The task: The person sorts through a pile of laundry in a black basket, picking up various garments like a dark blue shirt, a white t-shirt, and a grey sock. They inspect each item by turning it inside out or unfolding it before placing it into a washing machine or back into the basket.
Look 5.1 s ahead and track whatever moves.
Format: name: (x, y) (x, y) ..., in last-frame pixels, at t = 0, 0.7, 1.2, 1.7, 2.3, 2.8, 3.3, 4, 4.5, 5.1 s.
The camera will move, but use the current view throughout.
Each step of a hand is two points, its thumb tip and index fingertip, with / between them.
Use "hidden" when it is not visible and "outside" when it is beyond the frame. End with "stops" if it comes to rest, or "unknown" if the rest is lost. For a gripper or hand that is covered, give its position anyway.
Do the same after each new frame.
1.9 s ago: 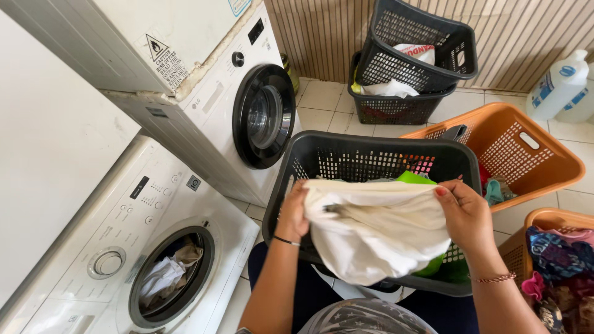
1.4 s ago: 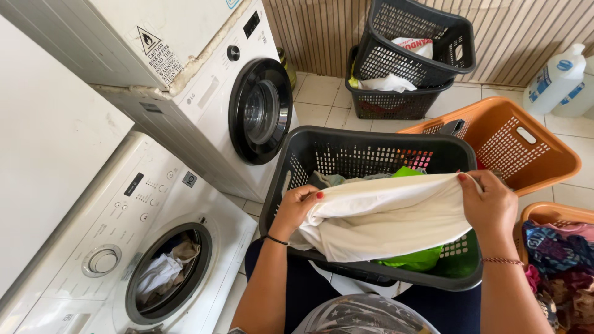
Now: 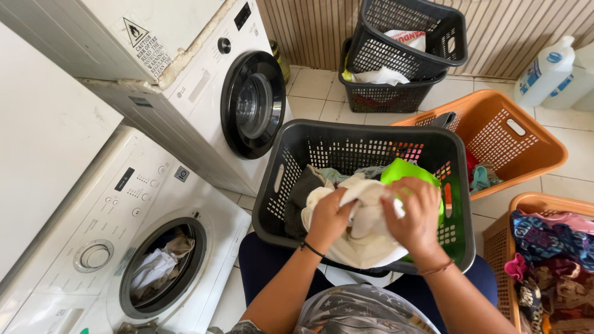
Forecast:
white shirt with colorful print: (360, 223) (351, 209) (350, 209) (353, 207) (355, 201) (354, 205) (357, 205) (365, 203) (359, 205) (372, 212)
left hand: (355, 201)/(355, 195) (313, 182)/(322, 179) (327, 198)/(338, 193) (311, 193)/(315, 194) (363, 223)/(360, 210) (355, 226)/(353, 218) (342, 214)/(345, 210) (353, 221)/(352, 225) (351, 225)/(350, 227) (328, 208)/(327, 202)
right hand: (384, 196)/(391, 187) (391, 211)/(393, 204) (350, 214)/(358, 210) (398, 201)/(395, 196) (386, 209)/(383, 215) (383, 214)/(381, 220) (392, 212)/(389, 215) (367, 225)/(384, 199) (381, 219)/(380, 216) (439, 210)/(436, 213)

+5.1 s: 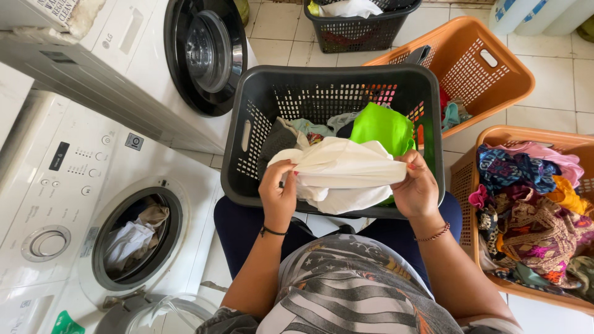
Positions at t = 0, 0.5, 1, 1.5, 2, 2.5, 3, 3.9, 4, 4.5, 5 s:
white shirt with colorful print: (342, 173) (332, 166) (335, 174) (334, 174) (348, 176) (335, 173) (335, 178) (321, 187) (326, 188) (329, 181) (336, 183)
left hand: (294, 173)/(293, 166) (327, 188)/(327, 186) (332, 201)/(329, 193) (321, 187)/(318, 186) (295, 173)/(294, 172) (329, 200)/(332, 195) (331, 199)/(328, 194) (328, 195)/(327, 192) (323, 190)/(324, 191) (349, 211)/(348, 208) (330, 196)/(330, 176)
right hand: (410, 165)/(407, 167) (356, 192)/(350, 166) (345, 205)/(343, 198) (354, 183)/(358, 179) (405, 161)/(412, 163) (361, 194)/(359, 183) (370, 179)/(373, 177) (343, 204)/(342, 196) (344, 197)/(348, 192) (358, 203)/(363, 201) (381, 189)/(384, 187)

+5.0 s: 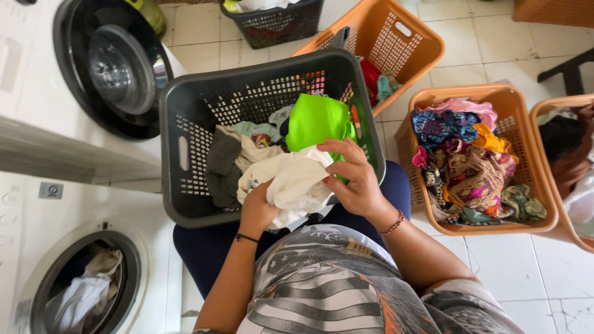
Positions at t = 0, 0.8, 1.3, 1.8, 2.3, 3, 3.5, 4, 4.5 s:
white shirt with colorful print: (286, 183) (253, 173) (252, 180) (249, 179) (255, 178) (256, 178) (267, 177) (259, 175) (256, 173)
left hand: (286, 197)/(283, 176) (287, 189)/(282, 183) (255, 184)/(260, 188) (274, 188)/(277, 190) (240, 181)/(250, 185) (275, 192)/(278, 183) (281, 203)/(279, 185) (290, 204)/(283, 192) (292, 196)/(288, 195)
right hand: (327, 179)/(329, 177) (298, 177)/(300, 178) (300, 180)/(304, 173) (298, 194)/(288, 187) (305, 195)/(303, 195) (297, 191)/(303, 189) (321, 185)/(318, 190) (320, 177)/(312, 184) (313, 179)/(304, 185)

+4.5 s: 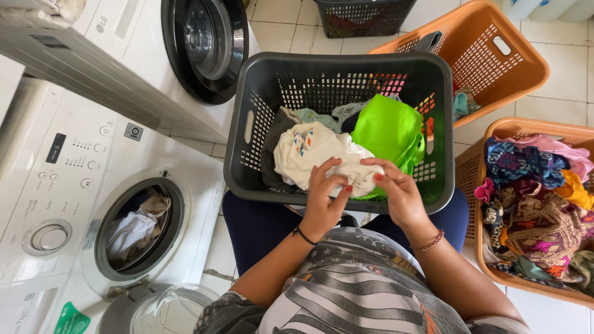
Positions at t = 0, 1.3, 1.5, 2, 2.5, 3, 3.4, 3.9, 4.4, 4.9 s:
left hand: (352, 189)/(347, 188) (355, 204)/(341, 166) (345, 194)/(340, 163) (334, 184)/(339, 180) (333, 182)/(336, 178) (330, 182)/(328, 176) (349, 191)/(344, 188) (332, 183)/(328, 183) (350, 205)/(346, 189) (344, 191)/(344, 189)
right hand: (377, 178)/(366, 182) (369, 184)/(370, 181) (375, 189)/(373, 187) (363, 193)/(366, 182) (370, 181)/(374, 178) (396, 174)/(401, 171) (362, 190)/(367, 185) (377, 183)/(378, 178) (372, 178)/(373, 177) (356, 194)/(362, 192)

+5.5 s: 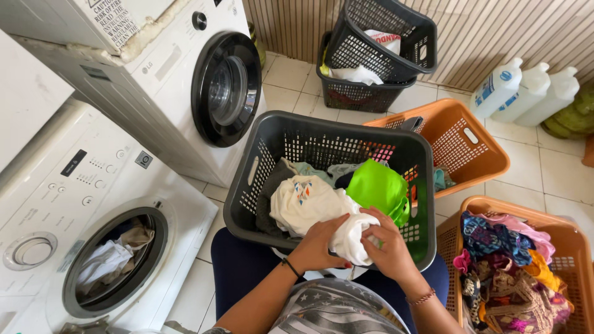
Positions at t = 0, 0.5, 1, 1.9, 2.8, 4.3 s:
white shirt with colorful print: (320, 213) (348, 219) (317, 212) (311, 209) (315, 207) (319, 203)
left hand: (347, 262)/(346, 219) (328, 232)/(327, 226) (320, 219)/(315, 202) (307, 225)/(305, 224) (299, 223)/(299, 223) (307, 221)/(311, 223)
right hand: (363, 241)/(363, 238) (439, 229)/(441, 228) (373, 213)/(373, 209) (337, 211)/(337, 212) (327, 237)/(329, 236) (362, 220)/(356, 206)

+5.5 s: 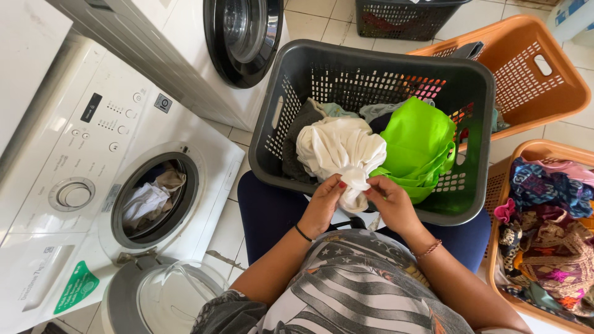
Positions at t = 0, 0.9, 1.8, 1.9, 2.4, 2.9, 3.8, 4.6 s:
white shirt with colorful print: (342, 156) (342, 156) (355, 159) (355, 157) (346, 156) (364, 169) (356, 168) (396, 167)
left hand: (342, 183)/(351, 184) (337, 179)/(348, 180) (341, 182)/(343, 176) (339, 180)/(341, 175) (344, 185)/(347, 177) (336, 178)/(341, 166) (348, 189)/(348, 170) (361, 178)/(363, 174)
right hand: (364, 189)/(363, 186) (364, 204)/(371, 194) (464, 182)/(471, 187) (471, 173)/(475, 181) (419, 180)/(429, 168) (459, 223)/(449, 216) (416, 188)/(409, 174) (476, 161)/(476, 149)

